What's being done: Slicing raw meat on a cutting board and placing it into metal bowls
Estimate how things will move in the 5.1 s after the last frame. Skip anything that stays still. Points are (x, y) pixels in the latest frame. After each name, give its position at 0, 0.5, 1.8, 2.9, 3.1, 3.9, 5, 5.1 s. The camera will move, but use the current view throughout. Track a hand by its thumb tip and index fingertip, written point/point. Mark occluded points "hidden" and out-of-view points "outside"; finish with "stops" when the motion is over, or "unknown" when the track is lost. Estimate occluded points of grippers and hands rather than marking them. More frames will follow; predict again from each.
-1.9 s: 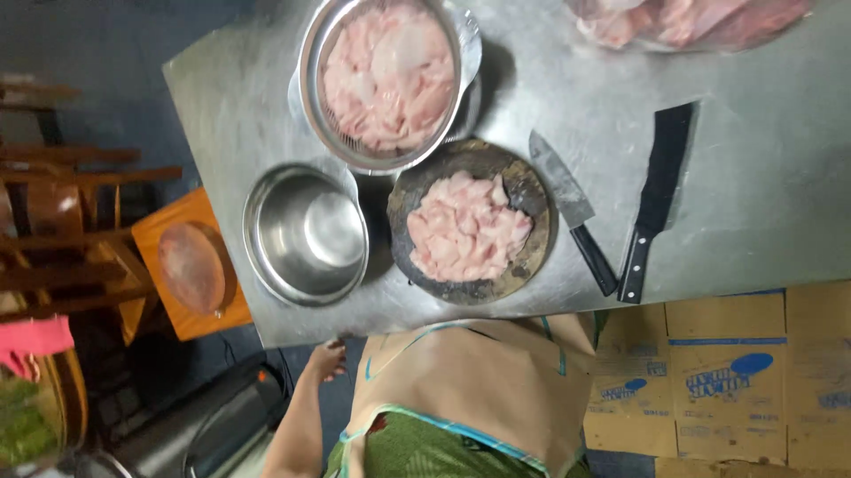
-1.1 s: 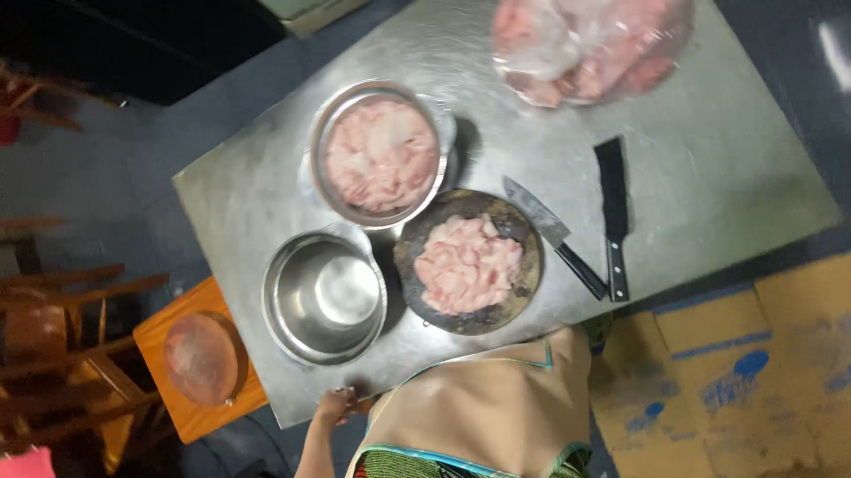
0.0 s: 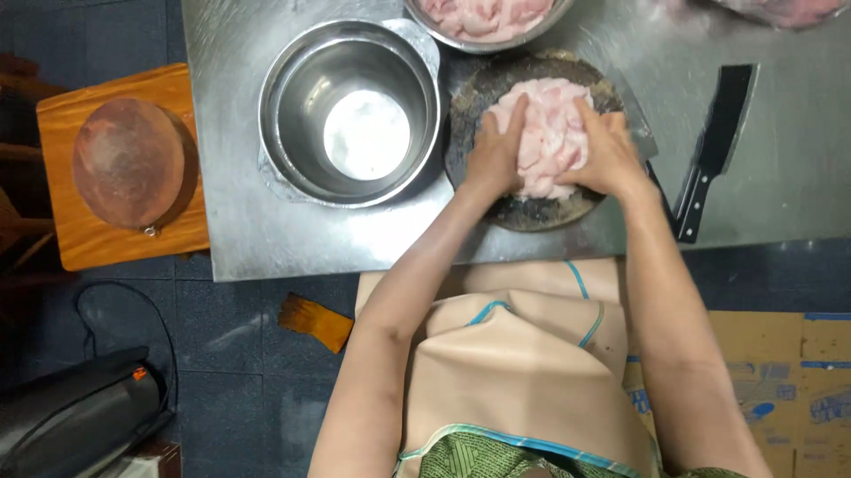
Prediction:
large handful of sliced raw meat: (548, 130) (542, 76) (359, 129) stops
small scrap of raw meat: hidden hidden hidden (541, 186) (561, 194) hidden hidden hidden
left hand: (531, 184)/(522, 100) (544, 108)/(529, 19) (511, 183)/(519, 127) (419, 173)/(407, 131) (532, 207)/(541, 182) (349, 176)/(343, 153) (504, 149)/(505, 123) (509, 150)/(505, 121)
right hand: (554, 186)/(576, 101) (517, 104)/(540, 43) (564, 175)/(561, 126) (541, 182)/(545, 135) (560, 209)/(570, 174) (502, 40)/(508, 7) (680, 184)/(715, 158) (687, 187)/(721, 155)

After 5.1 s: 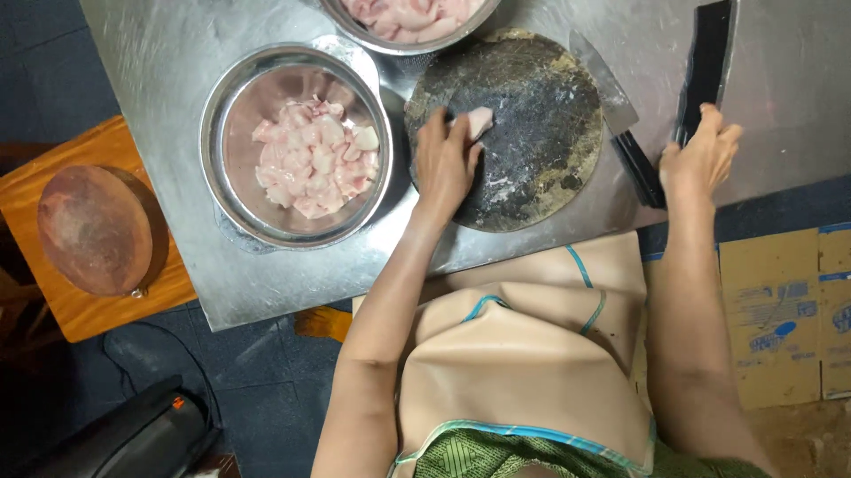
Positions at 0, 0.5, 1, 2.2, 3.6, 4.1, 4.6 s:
pointed kitchen knife with black handle: (620, 123) (620, 123) (603, 172) (525, 179) (507, 179) (507, 163) (605, 161)
stack of black cleavers: (702, 90) (704, 94) (699, 109) stops
small strip of pale raw meat: (477, 122) (490, 126) (500, 129) (516, 144) (510, 152) (497, 147) (538, 148)
left hand: (474, 146)/(464, 117) (488, 143)/(477, 138) (488, 140)/(485, 134) (487, 141)/(491, 141) (478, 159)/(479, 156) (463, 148)/(453, 140) (570, 174)/(553, 135)
right hand: (673, 147)/(706, 107) (683, 141)/(705, 109) (609, 210)/(611, 162) (551, 232)/(539, 180) (530, 224)/(514, 178) (529, 207)/(512, 165) (601, 190)/(619, 139)

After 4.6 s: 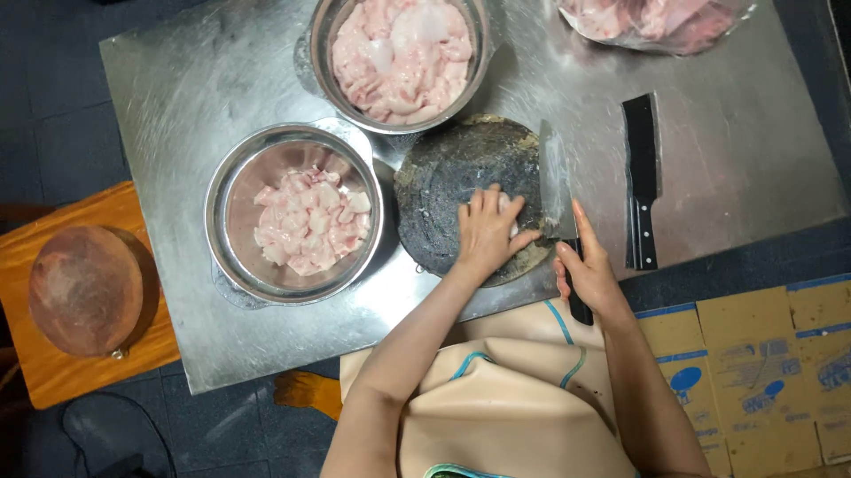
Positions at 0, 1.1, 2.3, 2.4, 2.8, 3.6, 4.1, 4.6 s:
pointed kitchen knife with black handle: (561, 219) (518, 217) (535, 239) (525, 241) (554, 221) (511, 186) (518, 238) (484, 216)
large piece of pink raw meat: hidden (404, 91) (473, 193) (473, 193) (493, 187) (465, 198) (490, 194) (474, 189)
left hand: (536, 232)/(519, 199) (414, 97)/(416, 80) (434, 201)/(429, 182) (446, 199)/(444, 171) (484, 162)/(488, 153) (499, 186)/(498, 180) (469, 207)/(468, 208) (461, 214)/(464, 219)
right hand: (563, 245)/(573, 202) (521, 244)/(527, 199) (543, 276)/(543, 228) (535, 278)/(532, 231) (556, 265)/(559, 216) (529, 224)/(521, 182) (541, 291)/(527, 248) (493, 237)/(483, 198)

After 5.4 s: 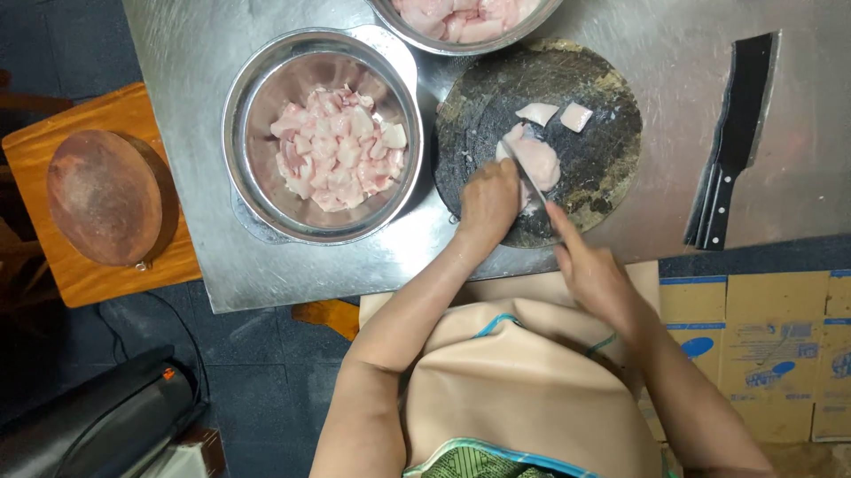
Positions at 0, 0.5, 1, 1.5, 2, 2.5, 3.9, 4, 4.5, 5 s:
pointed kitchen knife with black handle: (541, 199) (558, 214) (542, 196) (624, 204) (559, 214) (536, 204) (537, 200) (540, 202) (565, 213) (581, 203)
large piece of pink raw meat: (521, 149) (516, 171) (487, 119) (528, 144) (508, 165) (497, 160) (497, 160) (497, 160) (497, 160) (517, 134)
left hand: (505, 173)/(503, 177) (508, 159)/(503, 159) (494, 135)/(491, 130) (545, 181)/(567, 132) (488, 185)/(491, 139) (467, 191)/(469, 180) (437, 216)/(429, 197) (439, 220)/(433, 206) (453, 229)/(419, 182) (515, 144)/(497, 143)
right hand: (559, 250)/(547, 203) (580, 255)/(566, 207) (562, 243)/(545, 195) (626, 251)/(639, 194) (574, 267)/(570, 219) (553, 250)/(543, 200) (555, 245)/(545, 196) (557, 245)/(549, 194) (575, 249)/(574, 196) (595, 253)/(593, 202)

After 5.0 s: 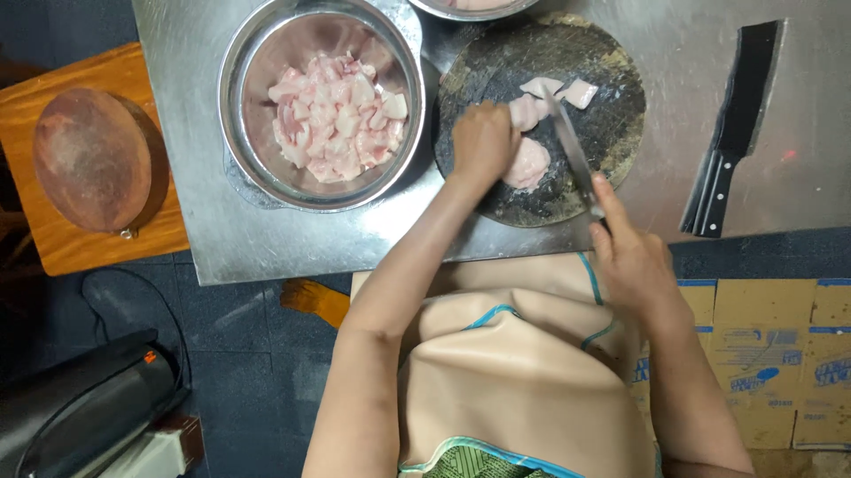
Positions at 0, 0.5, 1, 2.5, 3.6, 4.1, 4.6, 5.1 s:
pointed kitchen knife with black handle: (584, 181) (571, 150) (574, 174) (581, 165) (526, 108) (550, 147) (555, 149) (569, 169)
large piece of pink raw meat: (521, 114) (521, 57) (550, 115) (610, 105) (527, 117) (539, 143) (499, 113) (533, 105)
left hand: (519, 124)/(500, 124) (519, 58)/(534, 47) (526, 126)/(526, 126) (595, 105)/(600, 105) (510, 124)/(504, 129) (546, 156)/(543, 157) (474, 133)/(475, 125) (510, 152)/(518, 105)
right hand: (595, 232)/(595, 180) (586, 190)/(580, 138) (592, 227)/(584, 180) (566, 161)/(561, 166) (554, 147)/(531, 112) (582, 191)/(563, 152) (573, 210)/(567, 154) (575, 226)/(582, 171)

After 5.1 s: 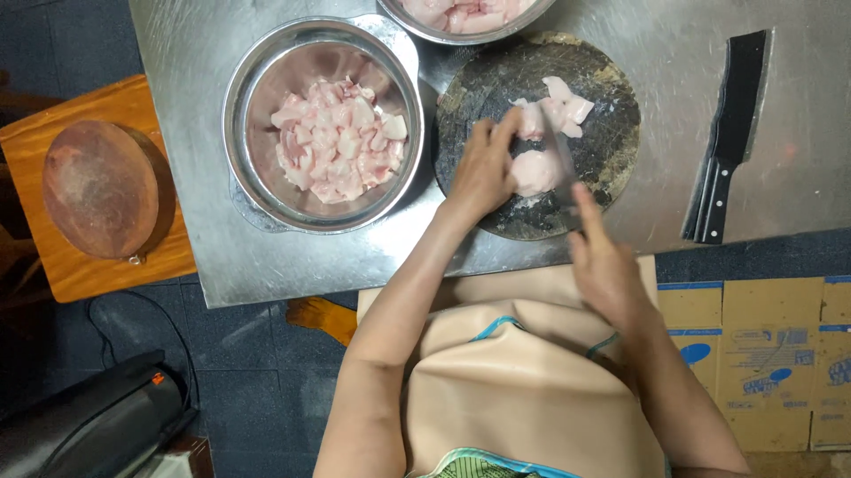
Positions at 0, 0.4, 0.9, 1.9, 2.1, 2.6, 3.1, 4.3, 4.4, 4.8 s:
pointed kitchen knife with black handle: (568, 183) (630, 196) (571, 170) (571, 191) (545, 195) (509, 119) (521, 149) (531, 155) (524, 142) (542, 149)
large piece of pink raw meat: (529, 121) (571, 112) (546, 111) hidden hidden hidden hidden hidden hidden hidden
rounded slice of pink raw meat: (535, 173) (535, 173) (535, 173) (524, 117) (516, 128) (507, 116) (523, 149) (527, 141) (516, 131) (516, 155)
left hand: (508, 168)/(515, 122) (548, 127)/(566, 72) (553, 138)/(534, 98) (512, 128)/(511, 116) (505, 141)/(490, 123) (496, 133)/(489, 114) (516, 178)/(514, 172) (506, 161)/(508, 163) (501, 160)/(504, 162) (483, 161)/(476, 133)
right hand: (577, 239)/(581, 185) (629, 226)/(648, 171) (570, 219)/(578, 166) (579, 249)/(582, 199) (554, 254)/(552, 204) (526, 166)/(518, 117) (544, 200)/(531, 155) (547, 210)/(542, 158) (535, 181)/(529, 130) (552, 202)/(548, 140)

